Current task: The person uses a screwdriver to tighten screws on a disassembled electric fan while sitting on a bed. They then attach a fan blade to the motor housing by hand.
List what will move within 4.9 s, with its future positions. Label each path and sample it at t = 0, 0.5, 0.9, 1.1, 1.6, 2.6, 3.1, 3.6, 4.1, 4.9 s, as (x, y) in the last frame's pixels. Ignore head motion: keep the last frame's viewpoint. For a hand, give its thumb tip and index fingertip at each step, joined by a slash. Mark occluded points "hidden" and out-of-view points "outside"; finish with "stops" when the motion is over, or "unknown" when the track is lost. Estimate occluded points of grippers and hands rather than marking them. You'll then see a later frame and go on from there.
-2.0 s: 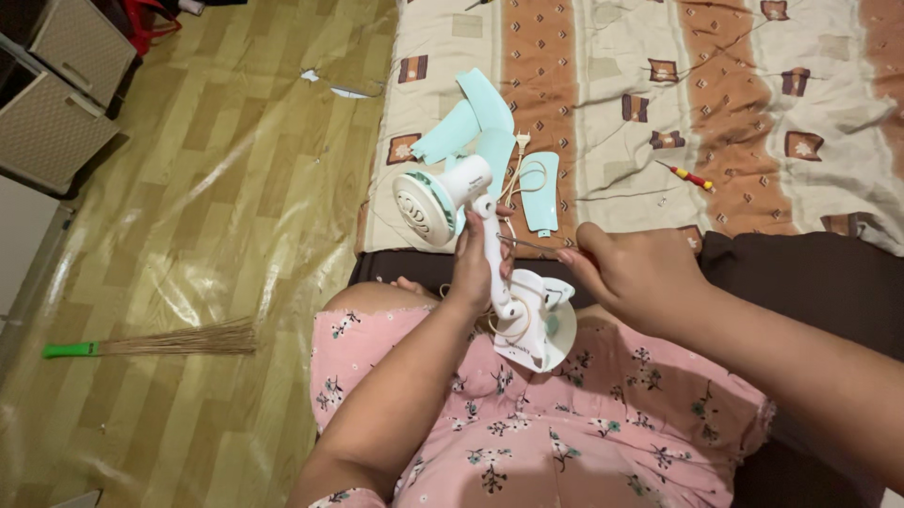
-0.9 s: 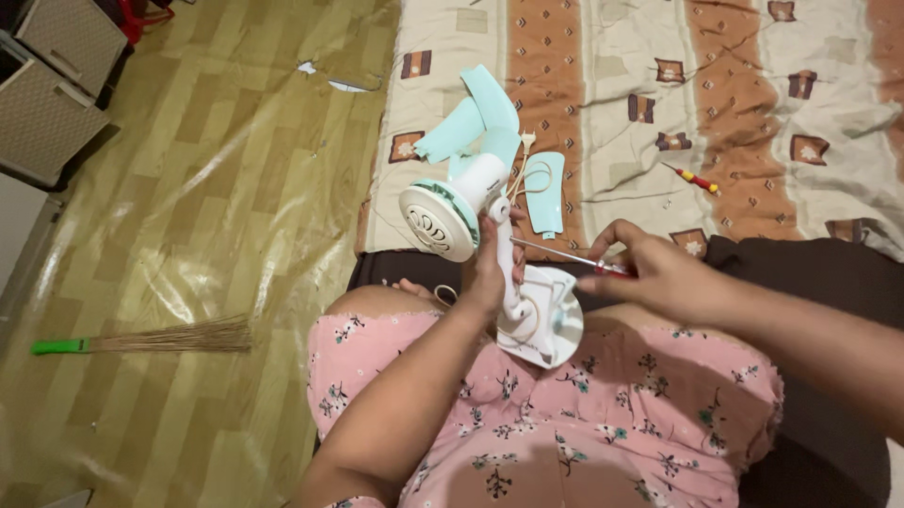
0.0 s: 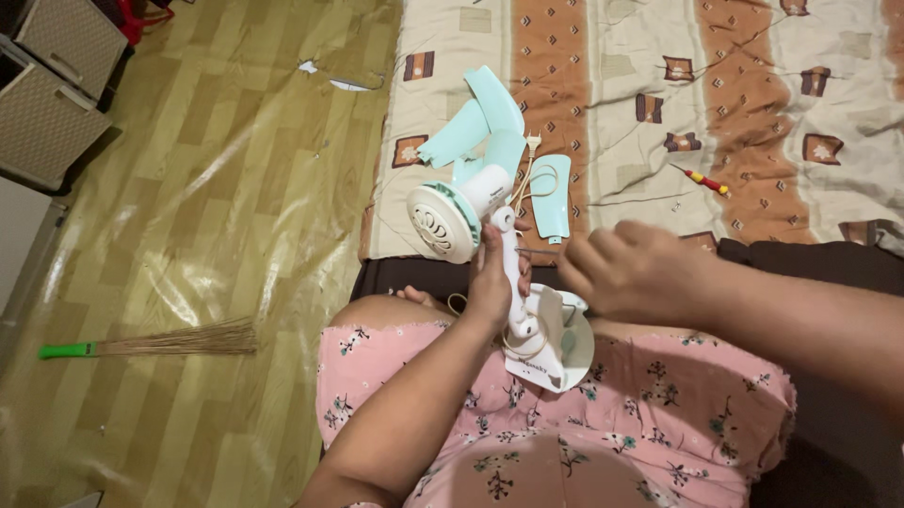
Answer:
long red-handled screwdriver: (564, 254) (571, 252) (551, 255) (566, 260) (578, 268) (580, 253) (578, 254) (583, 262) (579, 255) (569, 260)
right hand: (600, 272)/(593, 255) (582, 269)/(580, 259) (590, 263)/(588, 245) (570, 266)/(568, 258) (609, 293)/(578, 267) (637, 267)/(611, 234) (609, 276)/(615, 259) (588, 257)/(608, 285) (626, 280)/(620, 259) (608, 273)/(605, 254)

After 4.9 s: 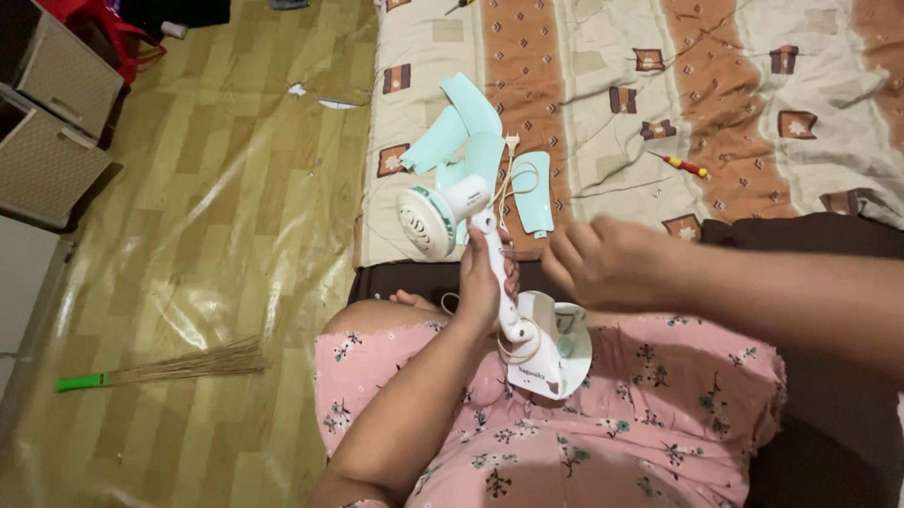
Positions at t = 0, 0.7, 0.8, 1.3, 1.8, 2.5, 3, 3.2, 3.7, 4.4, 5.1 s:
white electric fan body with cord: (493, 257) (500, 258) (496, 256) (495, 256) (496, 261) (445, 237) (447, 235) (449, 238) (450, 236) (459, 253) (441, 239)
long red-handled screwdriver: (542, 253) (563, 257) (549, 253) (550, 257) (563, 260) (555, 293) (544, 288) (541, 293) (532, 286) (538, 290) (515, 278)
left hand: (468, 230)/(505, 239) (483, 233)/(516, 242) (476, 230)/(509, 239) (478, 230)/(508, 239) (494, 241)/(509, 249) (407, 210)/(449, 210) (416, 214)/(455, 213) (416, 216)/(457, 214) (417, 216)/(459, 215) (455, 227)/(482, 226) (411, 223)/(449, 218)
right hand: (581, 262)/(576, 244) (577, 276)/(585, 258) (587, 304)/(591, 261) (588, 272)/(588, 259) (563, 253)/(602, 268) (570, 311)/(583, 285) (570, 309)/(579, 291) (578, 315)/(577, 299) (576, 306)/(557, 285) (567, 300)/(568, 290) (553, 284)/(526, 263)

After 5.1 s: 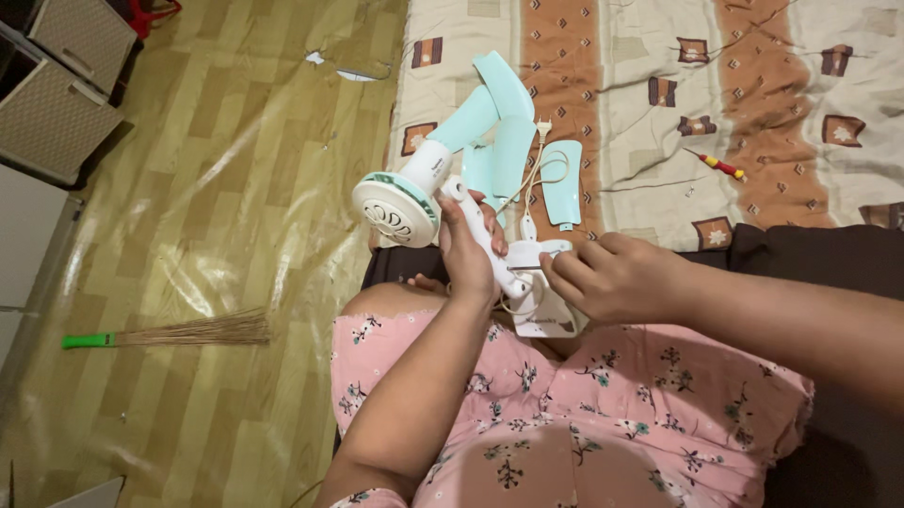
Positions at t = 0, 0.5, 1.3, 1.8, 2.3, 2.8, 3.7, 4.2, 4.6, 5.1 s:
white electric fan body with cord: (468, 223) (485, 236) (480, 236) (503, 250) (481, 222) (492, 224) (547, 257) (585, 290) (571, 288) (581, 282)
long red-handled screwdriver: (542, 268) (562, 275) (550, 272) (567, 277) (644, 198) (602, 195) (631, 173) stops
light blue fan blade: (561, 182) (561, 182) (561, 182) (561, 182) (561, 182) (561, 182) (688, 117) (816, 156) (776, 190) (756, 200)
left hand: (438, 204)/(477, 201) (481, 216)/(498, 212) (458, 211)/(486, 214) (516, 241)/(523, 229) (469, 194)/(490, 190) (489, 202)/(506, 201) (551, 230)/(574, 248) (615, 290)/(632, 259) (608, 295)/(617, 274) (516, 247)/(601, 216)
right hand: (582, 276)/(556, 254) (554, 275)/(560, 283) (585, 276)/(569, 270) (566, 278)/(576, 301) (638, 200)/(636, 184) (602, 185)/(612, 169) (675, 164)/(671, 122) (834, 210)/(738, 184) (789, 276)/(677, 195) (775, 269)/(663, 213)

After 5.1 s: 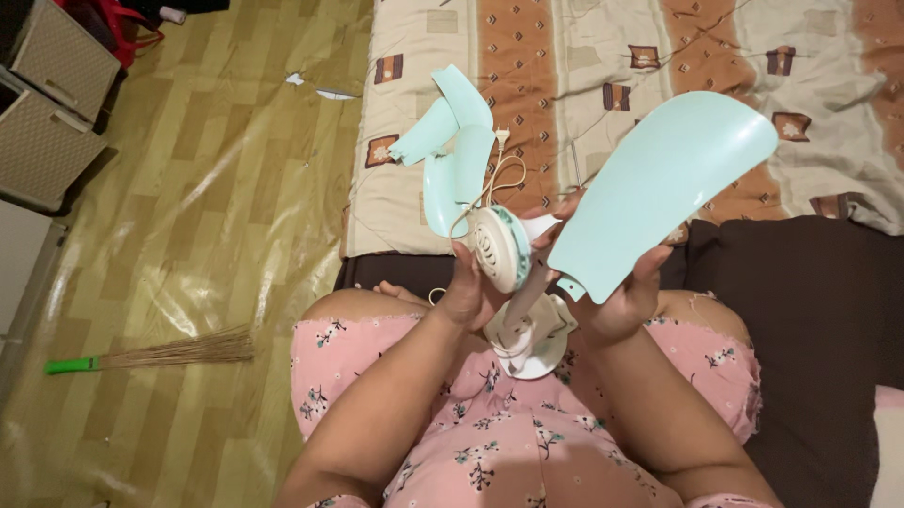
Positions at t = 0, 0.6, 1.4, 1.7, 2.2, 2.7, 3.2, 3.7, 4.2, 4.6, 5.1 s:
white electric fan body with cord: (517, 277) (512, 274) (511, 253) (514, 257) (517, 257) stops
light blue fan blade: (658, 189) (663, 194) (537, 321) (547, 336) (572, 320) (709, 251) (681, 258) (670, 269) (672, 280) (679, 263) (675, 265)
left hand: (449, 244)/(538, 213) (453, 242)/(532, 215) (483, 238)/(476, 181) (527, 285)/(491, 190) (528, 272)/(493, 191) (514, 276)/(490, 190) (522, 280)/(498, 194) (531, 283)/(498, 195) (540, 284)/(502, 195) stops
right hand: (675, 252)/(582, 206) (661, 266)/(576, 205) (510, 280)/(548, 244) (514, 273)/(554, 249) (522, 284)/(561, 240) (651, 285)/(630, 212) (599, 277)/(610, 203) (561, 276)/(579, 214) (550, 259)/(566, 210) (565, 251)/(586, 205) (561, 253)/(579, 211)

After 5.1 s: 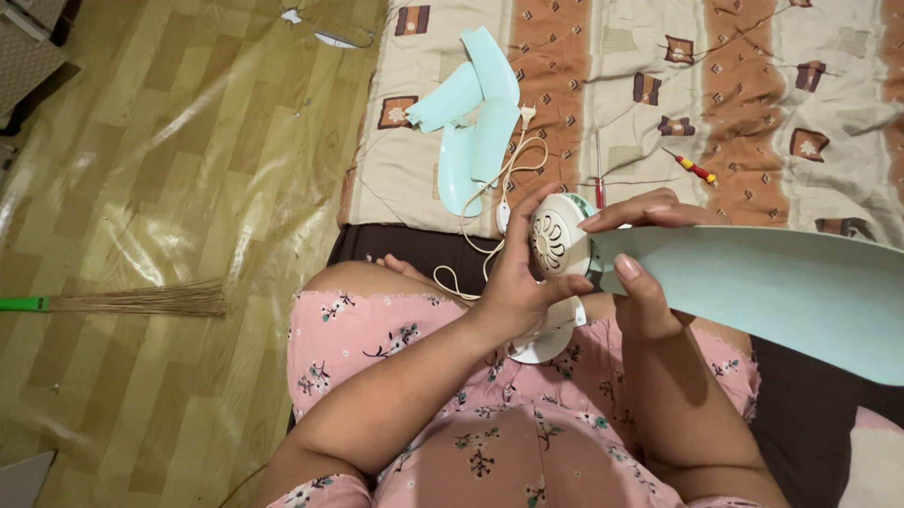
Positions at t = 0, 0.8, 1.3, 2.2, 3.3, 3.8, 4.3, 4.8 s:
light blue fan blade: (760, 291) (754, 288) (761, 296) (767, 302) (796, 277) (784, 273) (756, 313) (743, 329)
left hand: (590, 286)/(552, 187) (585, 279)/(547, 181) (590, 280)/(549, 186) (585, 266)/(560, 184) (571, 270)/(561, 186) (567, 270)/(558, 191) (572, 275)/(565, 192) (574, 276)/(562, 183)
right hand: (621, 258)/(653, 217) (611, 252)/(633, 215) (618, 251)/(641, 217) (622, 261)/(635, 226) (690, 271)/(652, 245) (709, 275)/(645, 269) (683, 311)/(610, 290) (670, 311)/(605, 291)

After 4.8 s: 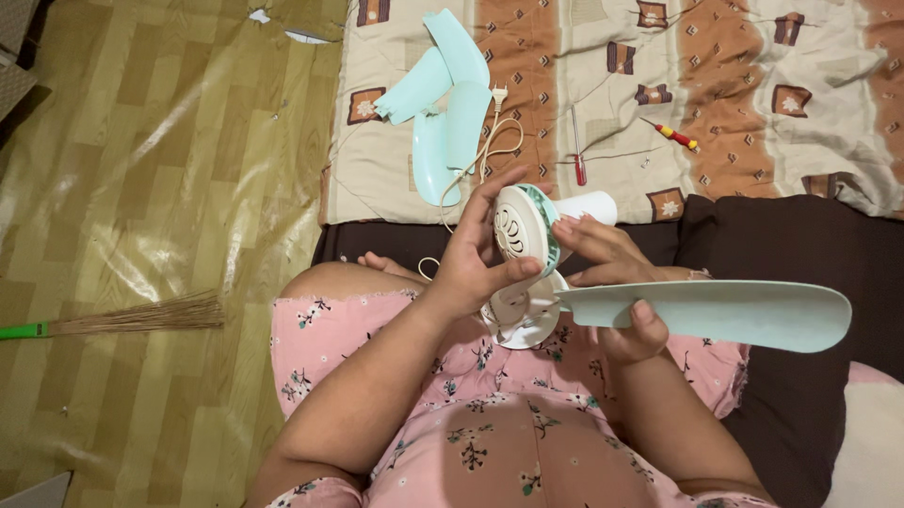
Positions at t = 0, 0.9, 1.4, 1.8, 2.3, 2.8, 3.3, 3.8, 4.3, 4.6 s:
white electric fan body with cord: (533, 254) (537, 256) (531, 256) (530, 257) (531, 260) (532, 268) (531, 271) (534, 260) (521, 250) (520, 234)
light blue fan blade: (709, 310) (743, 289) (732, 299) (723, 313) (729, 282) (737, 263) (739, 290) (747, 249) (761, 238) (659, 306)
left hand: (537, 269)/(520, 172) (547, 274)/(528, 185) (548, 276)/(529, 189) (550, 269)/(530, 189) (537, 260)/(523, 191) (541, 275)/(537, 199) (541, 272)/(531, 207) (549, 266)/(533, 194) (527, 265)/(509, 199) (528, 268)/(499, 197)
right hand: (633, 297)/(572, 280) (637, 269)/(635, 236) (609, 270)/(614, 241) (593, 260)/(594, 230) (610, 251)/(603, 222) (609, 258)/(577, 225) (604, 267)/(571, 239) (619, 245)/(582, 216) (630, 239)/(622, 194) (552, 272)/(572, 233)

